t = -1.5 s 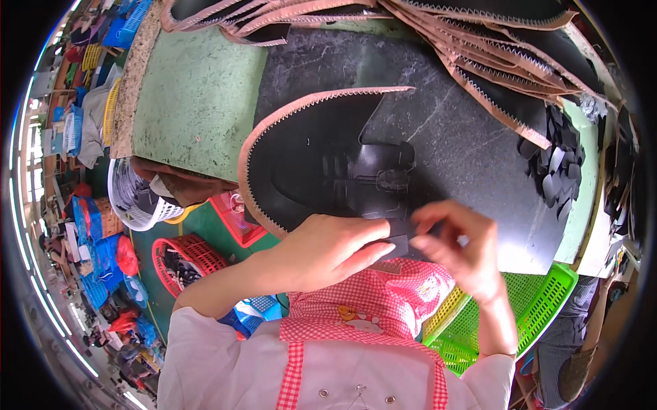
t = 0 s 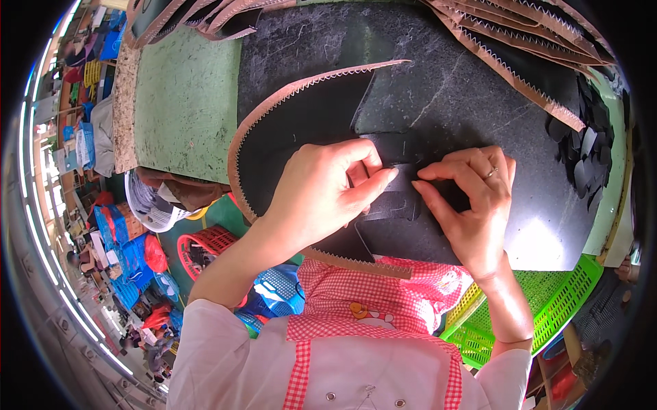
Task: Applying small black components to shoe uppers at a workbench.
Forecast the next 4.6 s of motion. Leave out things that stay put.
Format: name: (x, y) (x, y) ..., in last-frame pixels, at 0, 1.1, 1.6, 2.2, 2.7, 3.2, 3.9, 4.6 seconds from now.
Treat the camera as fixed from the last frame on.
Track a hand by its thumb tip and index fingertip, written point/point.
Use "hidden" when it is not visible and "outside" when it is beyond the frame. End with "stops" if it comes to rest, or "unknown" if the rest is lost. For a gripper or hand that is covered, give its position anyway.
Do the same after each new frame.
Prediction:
black shoe upper with tan trim: (303, 138) (298, 139) (299, 144) (327, 166) (170, 131) stops
black shoe upper with tan trim: hidden hidden hidden hidden outside (373, 152) (344, 121) (342, 116)
small black oval patch: hidden (437, 222) (437, 222) (448, 217) (503, 178) (541, 187) (449, 168) (439, 168)
left hand: (388, 176)/(369, 184) (371, 199)/(385, 162) (367, 192)/(382, 165) (271, 150)/(238, 124) (260, 93)/(238, 32) (269, 194)/(307, 200) (437, 168)/(419, 177) (432, 165)/(415, 176)
right hand: (426, 185)/(433, 176) (438, 184)/(432, 165) (428, 190)/(424, 173) (460, 219)/(459, 183) (491, 186)/(501, 166) (538, 185)/(537, 173) (488, 177)/(490, 170) (470, 179)/(475, 171)

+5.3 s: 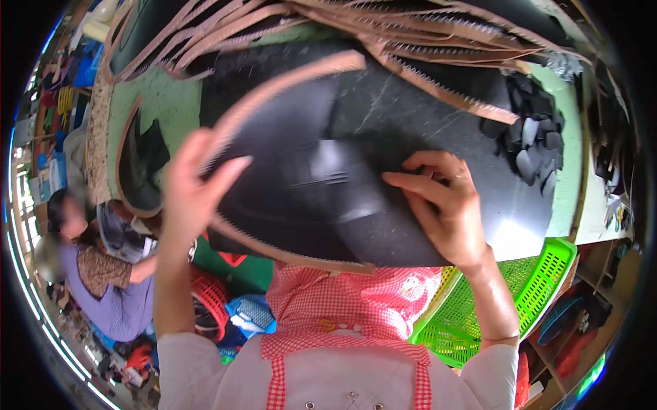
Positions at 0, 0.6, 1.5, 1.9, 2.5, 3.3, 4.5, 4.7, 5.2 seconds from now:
black shoe upper with tan trim: (293, 174) (149, 162) stops
black shoe upper with tan trim: hidden outside (274, 168) (284, 172) (284, 172) (284, 172) (284, 172) (277, 160) (281, 166)
small black oval patch: hidden hidden (421, 221) (349, 220) hidden hidden (355, 220) (358, 213) (357, 213)
left hand: (222, 157)/(206, 137) outside (323, 238)/(336, 218) (330, 226)/(312, 222) (153, 207)/(161, 212) (152, 204)/(164, 203) (344, 217)/(325, 219) (348, 210)/(332, 212) (346, 212)/(331, 210)
right hand: (426, 191)/(407, 174) (523, 159)/(521, 153) (426, 221)/(426, 201) (419, 189)/(416, 180) (418, 157)/(415, 149) (430, 149)/(426, 143) (418, 196)/(413, 188) (396, 202)/(391, 194) (389, 204)/(384, 193)

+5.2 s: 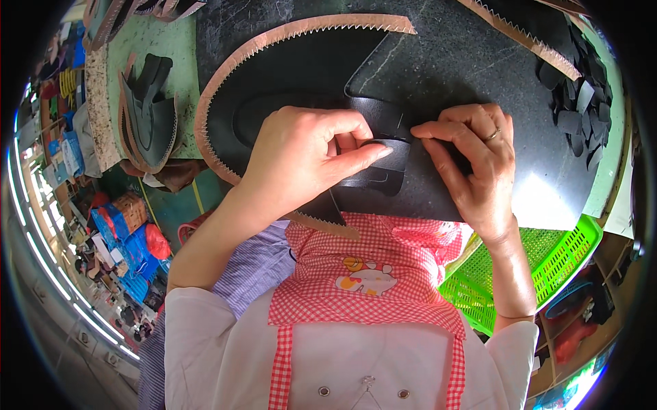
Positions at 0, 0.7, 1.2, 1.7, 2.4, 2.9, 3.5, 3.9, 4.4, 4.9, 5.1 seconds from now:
black shoe upper with tan trim: (298, 97) (291, 100) (285, 99) (286, 107) (311, 95) (292, 80) (281, 105) (292, 98) (296, 91) (289, 94) (286, 97)
small black oval patch: (391, 154) (389, 150) (384, 147) (386, 144) hidden hidden (439, 169) (391, 147) (392, 152) (389, 149) (388, 146)
left hand: (378, 152)/(359, 148) (378, 150)/(362, 147) (371, 144)/(347, 137) (367, 161)/(338, 147) (354, 152)/(341, 126) (331, 140)/(320, 113) (399, 168)/(378, 152) (375, 151)/(352, 152) (376, 151)/(354, 152) (375, 153)/(357, 151) (362, 147)/(335, 137)
right hand: (429, 145)/(425, 132) (420, 156)/(423, 135) (418, 155)/(421, 140) (418, 153)/(416, 136) (396, 143)/(403, 132) (352, 139)/(356, 130) (435, 183)/(437, 112) (437, 141)/(430, 126) (433, 142)/(426, 128) (422, 153)/(426, 129) (418, 153)/(418, 136)

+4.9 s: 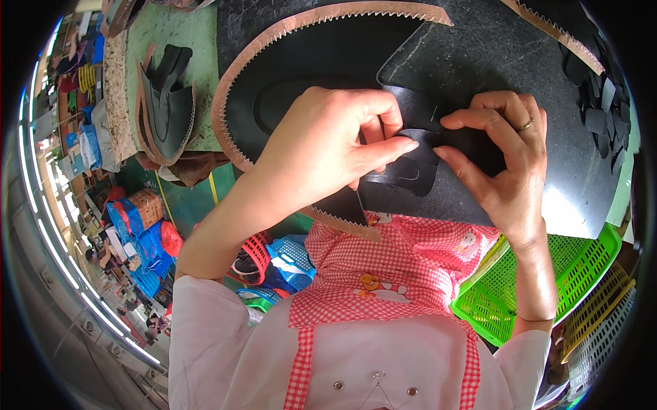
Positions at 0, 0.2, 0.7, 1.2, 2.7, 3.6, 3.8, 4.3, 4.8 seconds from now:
black shoe upper with tan trim: (313, 82) (310, 85) (336, 115) (162, 94) (162, 94) (162, 94) (162, 94) hidden hidden
black shoe upper with tan trim: hidden hidden hidden hidden (345, 73) (352, 99) (350, 95) (160, 98) (160, 98)
small black oval patch: hidden hidden hidden (601, 144) (449, 134) (442, 125) (449, 105) hidden hidden
small black oval patch: hidden hidden hidden hidden hidden hidden hidden (593, 96) (582, 123)
left hand: (403, 148)/(385, 145) (390, 141)/(362, 128) (258, 101)/(231, 83) unknown
right hand: (452, 151)/(458, 124) (449, 150)/(449, 130) (461, 167)/(428, 136) (589, 126)/(596, 127) (492, 127)/(489, 109) (474, 155)/(450, 122) (499, 150)/(479, 113) (591, 111)/(596, 98) (576, 127)/(582, 115)

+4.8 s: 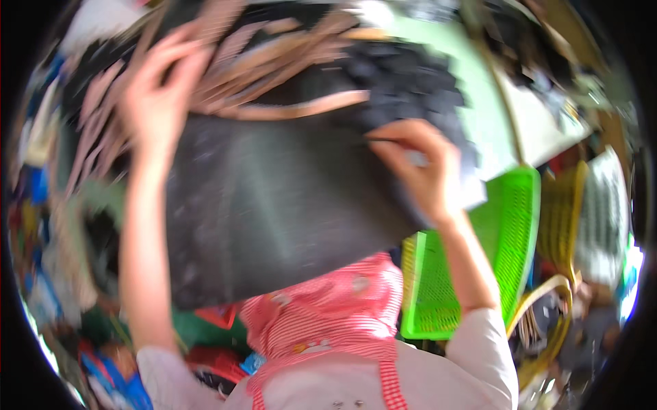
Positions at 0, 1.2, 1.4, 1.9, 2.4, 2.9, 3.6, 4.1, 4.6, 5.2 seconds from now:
black shoe upper with tan trim: (190, 26) (214, 216) (214, 214) (214, 215) (234, 233) (212, 220) (212, 221) (204, 220) (212, 212) (213, 213)
small black oval patch: (385, 141) (296, 223) (296, 224) (296, 220) (294, 221) (298, 220) (294, 223) (308, 214) (302, 222) (299, 221)
left hand: (188, 66)/(181, 48) (287, 225)/(276, 238) (289, 227)/(277, 239) (291, 225)/(279, 237) (199, 225)/(172, 203) (293, 236)/(281, 207) (292, 240)/(284, 214) (285, 226)/(272, 221) (288, 222)/(279, 229) (289, 222)/(278, 228)
right hand: (381, 149)/(382, 136) (323, 201)/(313, 193) (323, 202)/(313, 194) (320, 215)/(312, 197) (322, 225)/(306, 220) (330, 216)/(313, 191) (319, 223)/(316, 215) (327, 213)/(319, 201) (327, 207)/(314, 200) (325, 213)/(315, 203)

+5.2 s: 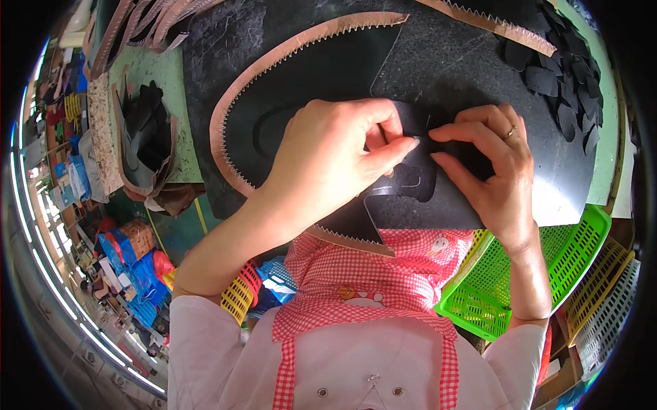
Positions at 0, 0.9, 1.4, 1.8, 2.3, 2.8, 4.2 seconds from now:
black shoe upper with tan trim: (298, 102) (141, 139) (141, 139) (141, 139) (141, 139) (141, 139) hidden
black shoe upper with tan trim: hidden outside outside (322, 101) (318, 101) (318, 102) (150, 121)
small black oval patch: hidden hidden (565, 124) (427, 170) (425, 165) (423, 163) hidden
left hand: (403, 147)/(385, 148) (112, 119)/(79, 103) outside (403, 203)/(390, 167) (415, 164)/(393, 169) (413, 163)/(389, 170) unknown
right hand: (448, 153)/(445, 136) (549, 99)/(544, 76) (562, 137)/(565, 117) (459, 179)/(463, 151) (458, 153)/(452, 141) (457, 157)/(452, 139) (543, 114)/(543, 95)

